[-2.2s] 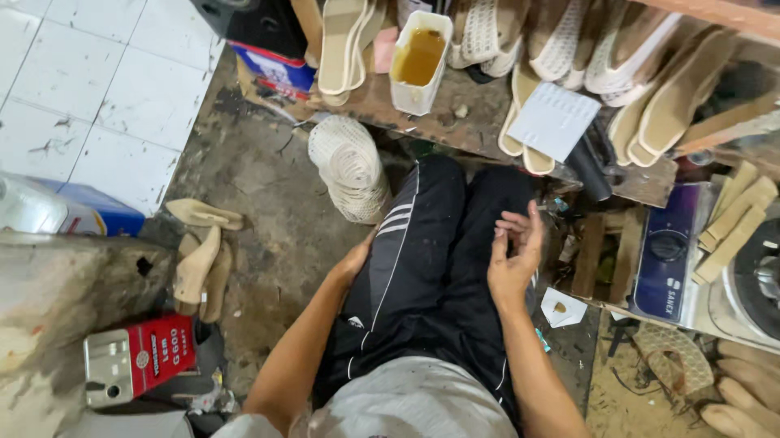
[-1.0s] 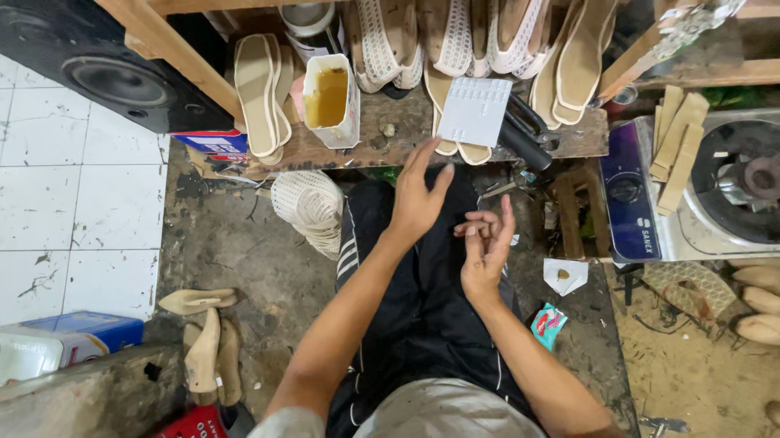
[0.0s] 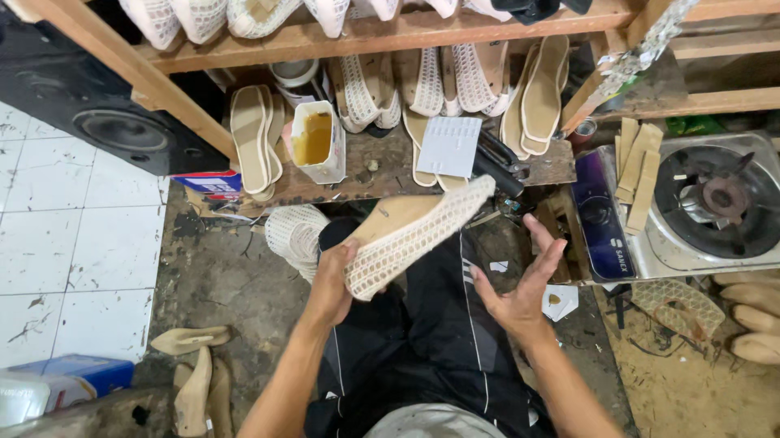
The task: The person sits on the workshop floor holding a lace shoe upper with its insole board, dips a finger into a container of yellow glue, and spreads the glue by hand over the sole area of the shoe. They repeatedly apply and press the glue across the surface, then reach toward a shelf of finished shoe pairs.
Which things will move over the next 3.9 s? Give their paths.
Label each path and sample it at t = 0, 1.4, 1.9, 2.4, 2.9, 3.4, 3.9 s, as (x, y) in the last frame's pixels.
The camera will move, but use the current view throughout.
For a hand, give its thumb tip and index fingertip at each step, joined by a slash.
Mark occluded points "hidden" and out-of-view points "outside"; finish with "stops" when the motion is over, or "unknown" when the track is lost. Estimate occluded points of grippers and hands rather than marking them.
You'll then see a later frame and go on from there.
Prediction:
cream lace shoe on a wooden last: (414, 235) (266, 318) (275, 300) (305, 288) (303, 296) stops
left hand: (351, 245)/(375, 246) (217, 332)/(264, 279) (228, 315)/(275, 267) (258, 312)/(309, 265) (240, 328)/(313, 273) (247, 327)/(311, 274) (251, 325)/(301, 270)
right hand: (476, 269)/(565, 238) (317, 171)/(326, 150) (297, 158)/(313, 155) (315, 306)/(269, 235) (316, 325)/(290, 246) (327, 330)/(298, 260) (335, 334)/(308, 275)

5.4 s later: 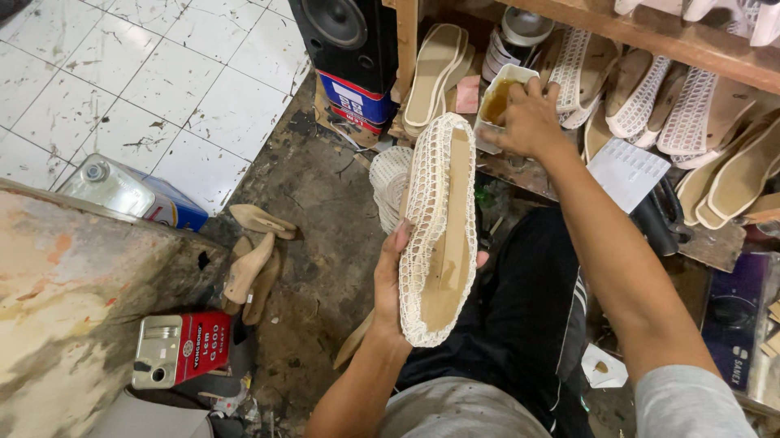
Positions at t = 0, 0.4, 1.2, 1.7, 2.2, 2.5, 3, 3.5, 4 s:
cream lace shoe on a wooden last: (439, 231) (459, 228) (502, 239) (506, 237) (511, 235) (508, 235) (502, 235) stops
left hand: (397, 226)/(445, 206) (416, 224)/(467, 206) (452, 246)/(498, 227) (458, 242)/(504, 225) (465, 240)/(506, 223) (465, 239)/(503, 223) (463, 233)/(507, 222) (465, 234)/(511, 226) (463, 234)/(492, 214)
right hand: (482, 139)/(500, 126) (556, 202)/(521, 171) (554, 327)/(516, 251) (544, 327)/(513, 261) (546, 350)/(511, 275) (538, 349)/(506, 282) (538, 351)/(506, 290) (523, 354)/(498, 301) (523, 332)/(502, 297)

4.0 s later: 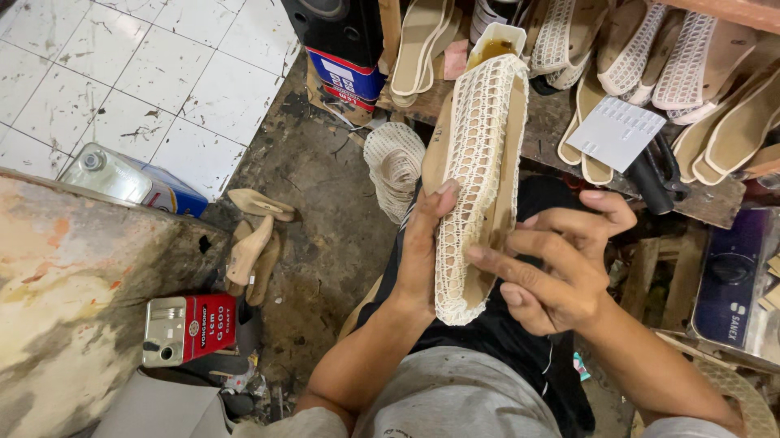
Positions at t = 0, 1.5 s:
right hand: (498, 280)/(478, 247) (503, 228)/(484, 196)

